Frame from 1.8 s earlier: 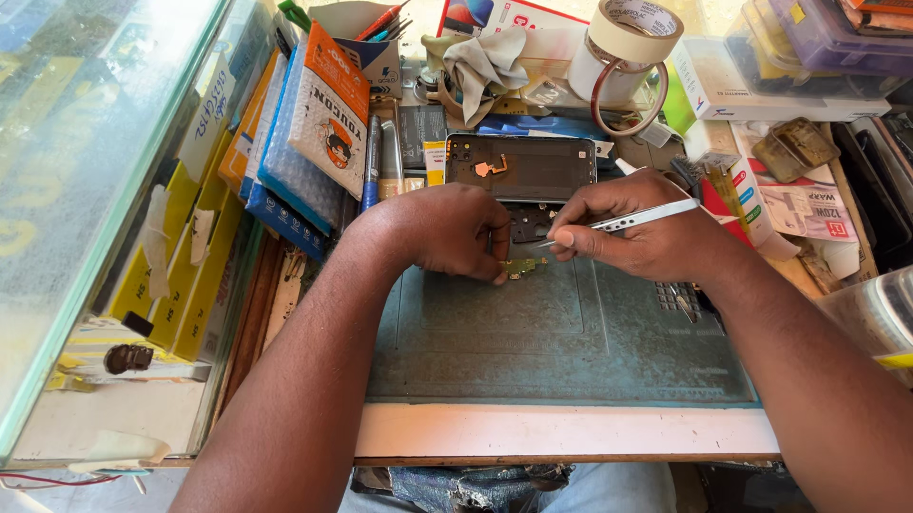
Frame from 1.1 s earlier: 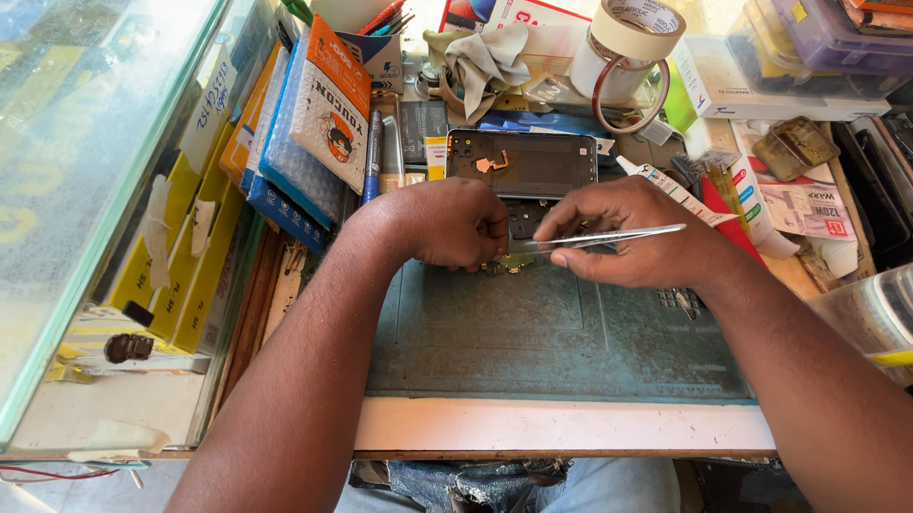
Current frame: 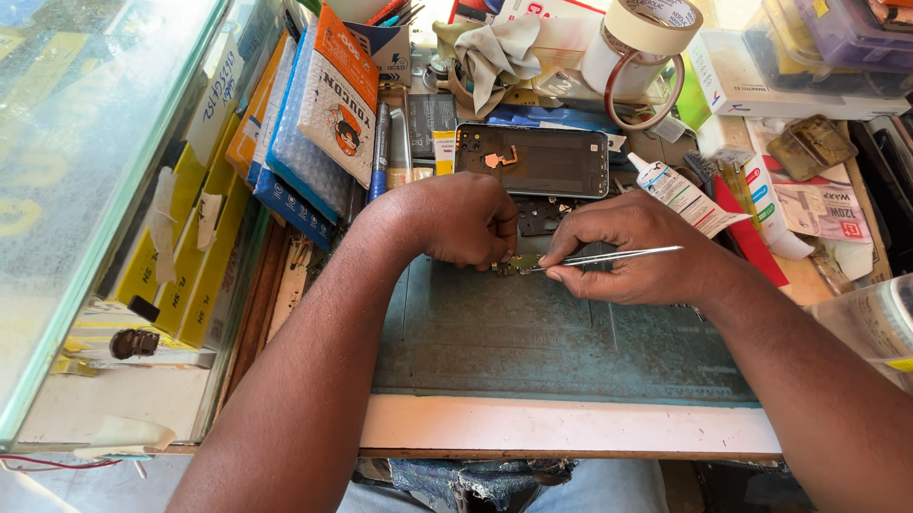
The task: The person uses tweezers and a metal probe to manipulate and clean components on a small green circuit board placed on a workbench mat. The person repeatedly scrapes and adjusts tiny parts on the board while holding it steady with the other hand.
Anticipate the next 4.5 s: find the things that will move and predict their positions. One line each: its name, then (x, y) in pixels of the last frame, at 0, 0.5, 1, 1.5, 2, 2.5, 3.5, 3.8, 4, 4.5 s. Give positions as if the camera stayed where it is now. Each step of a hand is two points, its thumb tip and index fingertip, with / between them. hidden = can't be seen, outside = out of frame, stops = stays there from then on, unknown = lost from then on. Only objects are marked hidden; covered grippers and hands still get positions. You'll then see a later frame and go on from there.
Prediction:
silver tweezers: (605, 258) (595, 264) (593, 269) (585, 285) (586, 294) (593, 278) (588, 281) (590, 278) (592, 280) (612, 279)
right hand: (559, 281)/(559, 264) (550, 286)/(546, 269) (545, 287)/(543, 270) (536, 296)/(543, 280) (540, 300)/(538, 281) (541, 289)/(541, 271) (536, 295)/(533, 278) (537, 294)/(536, 276) (536, 293)/(542, 275) (545, 283)/(552, 270)

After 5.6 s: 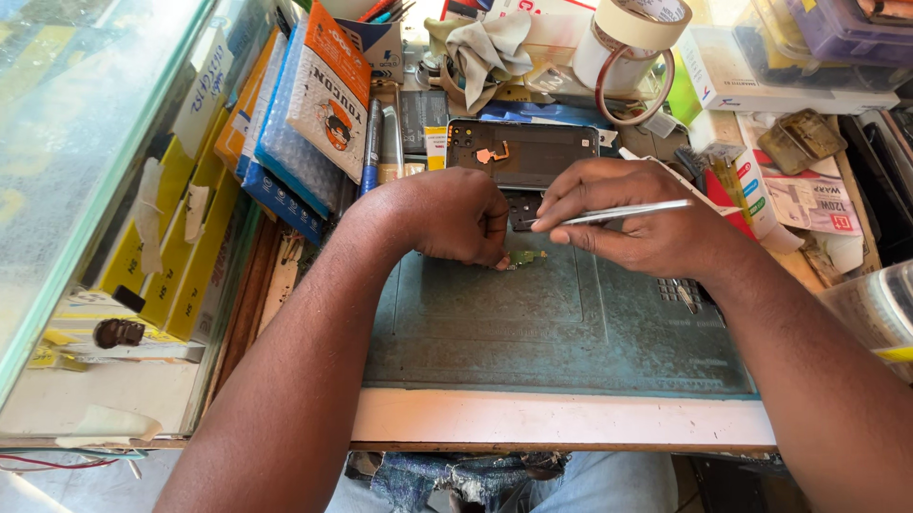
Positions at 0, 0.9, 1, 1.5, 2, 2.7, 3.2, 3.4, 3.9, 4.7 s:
silver tweezers: (608, 215) (593, 241) (594, 241) (596, 233) (597, 238) (596, 234) (594, 239) (594, 239) (598, 238) (602, 219)
left hand: (498, 271)/(480, 255) (492, 262)/(487, 252) (495, 265)/(484, 251) (493, 260)/(486, 249) stops
right hand: (560, 243)/(541, 229) (557, 269)/(550, 255) (556, 268)/(552, 255) (554, 266)/(551, 252) (559, 266)/(560, 255) (554, 261)/(556, 247) (557, 264)/(554, 250) (555, 265)/(552, 250) (558, 267)/(554, 250) (555, 242)/(556, 234)

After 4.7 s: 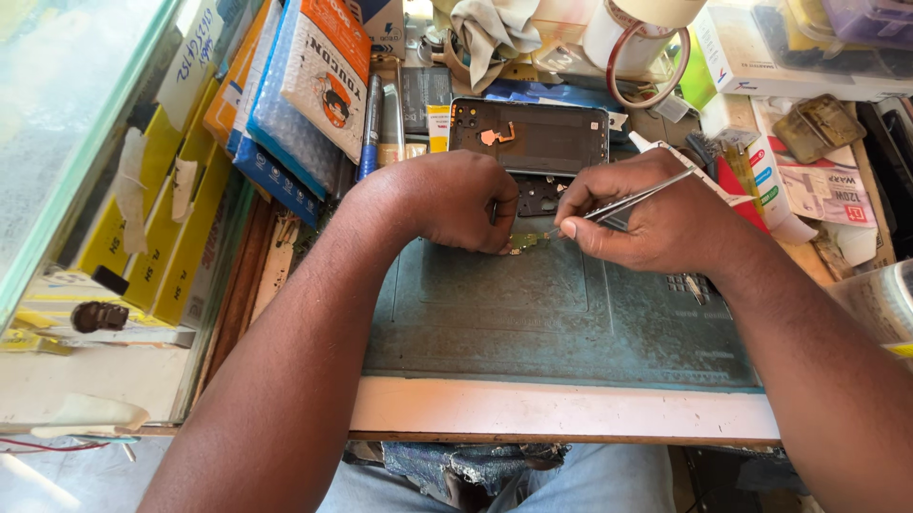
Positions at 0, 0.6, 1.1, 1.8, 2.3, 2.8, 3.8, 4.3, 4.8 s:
small green circuit board: (525, 242) (526, 243) (529, 243) (534, 245) (528, 251) (527, 251) (524, 251) (522, 259) (524, 265)
silver tweezers: (618, 207) (608, 203) (615, 190) (620, 183) (600, 178) (589, 200) (640, 157) (641, 202) (651, 196)
left hand: (493, 248)/(491, 238) (494, 248)/(489, 238) (495, 250)/(493, 239) (505, 253)/(493, 241) (486, 246)/(500, 240) (491, 267)/(499, 239) (486, 270)/(489, 237) stops
right hand: (567, 231)/(568, 222) (559, 241)/(570, 231) (563, 236)/(571, 226) (577, 190)/(591, 202) (583, 193)/(590, 164) (576, 220)/(584, 190) (639, 184)/(624, 144) (630, 227)/(632, 186) (686, 200)/(689, 169)

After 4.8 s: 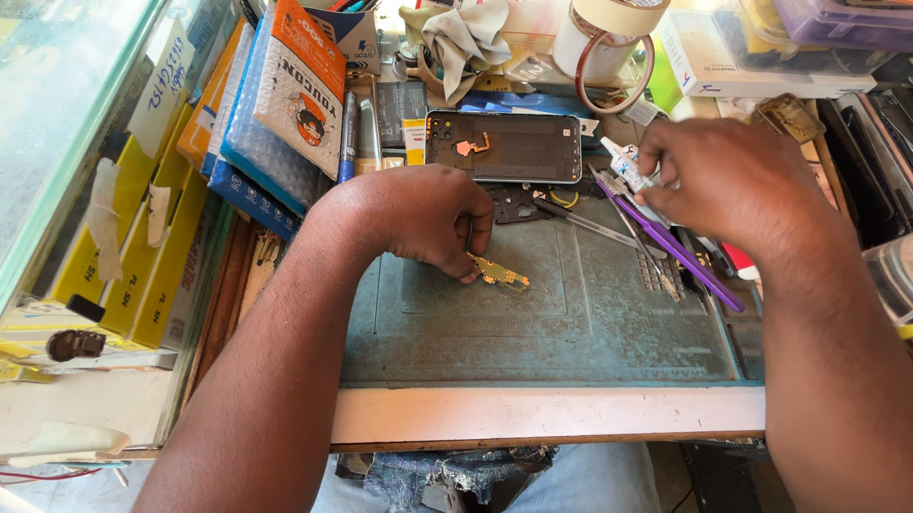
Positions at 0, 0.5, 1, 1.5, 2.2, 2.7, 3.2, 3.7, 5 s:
long metal probe with blade tip: (646, 252) (649, 251) (639, 151) (601, 222) (612, 310) (618, 266) (563, 202) (571, 192) (565, 179)
left hand: (461, 284)/(468, 255) (458, 280)/(471, 254) (454, 277)/(474, 249) (449, 278)/(472, 254) (446, 285)/(460, 259) (445, 278)/(456, 254) (468, 245)/(487, 237) (495, 250)/(481, 249) (495, 246)/(472, 250)
right hand: (652, 201)/(654, 170) (634, 236)/(660, 226) (639, 161)/(633, 159) (563, 213)/(588, 208) (539, 308)/(532, 291) (547, 270)/(529, 256) (538, 257)/(526, 249) (535, 250)/(531, 243) (529, 248)/(530, 248)

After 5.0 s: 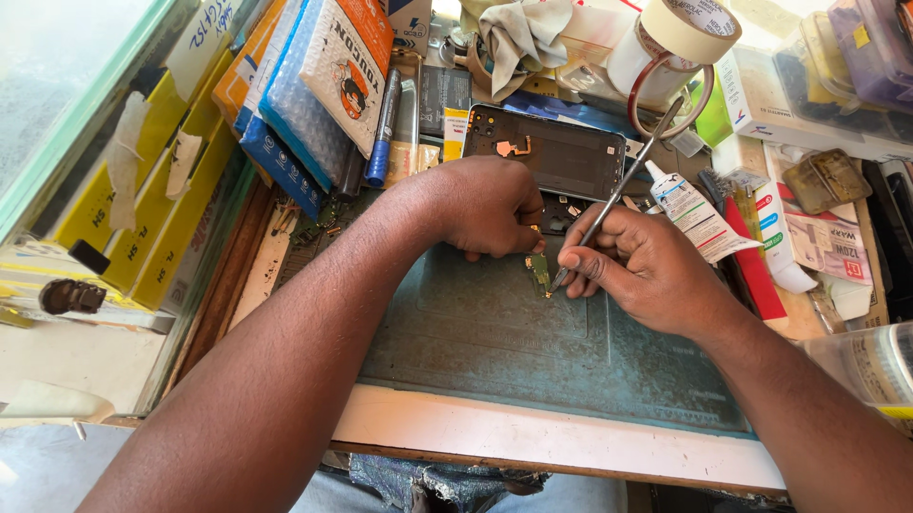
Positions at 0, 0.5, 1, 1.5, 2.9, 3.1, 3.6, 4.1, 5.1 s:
small green circuit board: (539, 266) (538, 267) (538, 273) (540, 306) stops
long metal probe with blade tip: (618, 194) (617, 196) (658, 174) (618, 193) (621, 196) (617, 197) (619, 197) (621, 199) (629, 221)
left hand: (533, 250)/(507, 249) (529, 248)/(509, 249) (534, 240)/(528, 251) (542, 278)/(519, 284) stops
right hand: (568, 258)/(566, 258) (567, 261)/(567, 260) (595, 222)/(591, 221) (570, 253)/(565, 254) (568, 262)/(564, 264) (567, 266)/(564, 265) (565, 265)/(564, 265) (565, 265)/(562, 264) (563, 287)/(563, 282)

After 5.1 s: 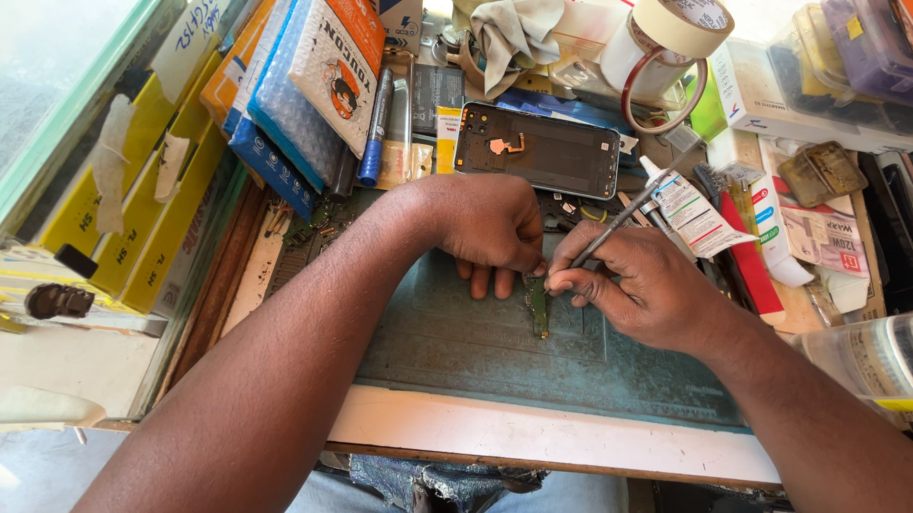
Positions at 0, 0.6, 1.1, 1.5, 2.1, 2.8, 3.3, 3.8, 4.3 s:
long metal probe with blade tip: (623, 215) (632, 194) (622, 209) (618, 215) (620, 220) (615, 230) (627, 221) (639, 226) (637, 247)
right hand: (558, 283)/(559, 278) (566, 262)/(565, 260) (554, 275)/(552, 270) (552, 282)/(551, 277) (548, 286)/(548, 278) (548, 292)/(546, 284) (549, 280)/(553, 277) (551, 276)/(557, 271) (550, 292)/(557, 281)

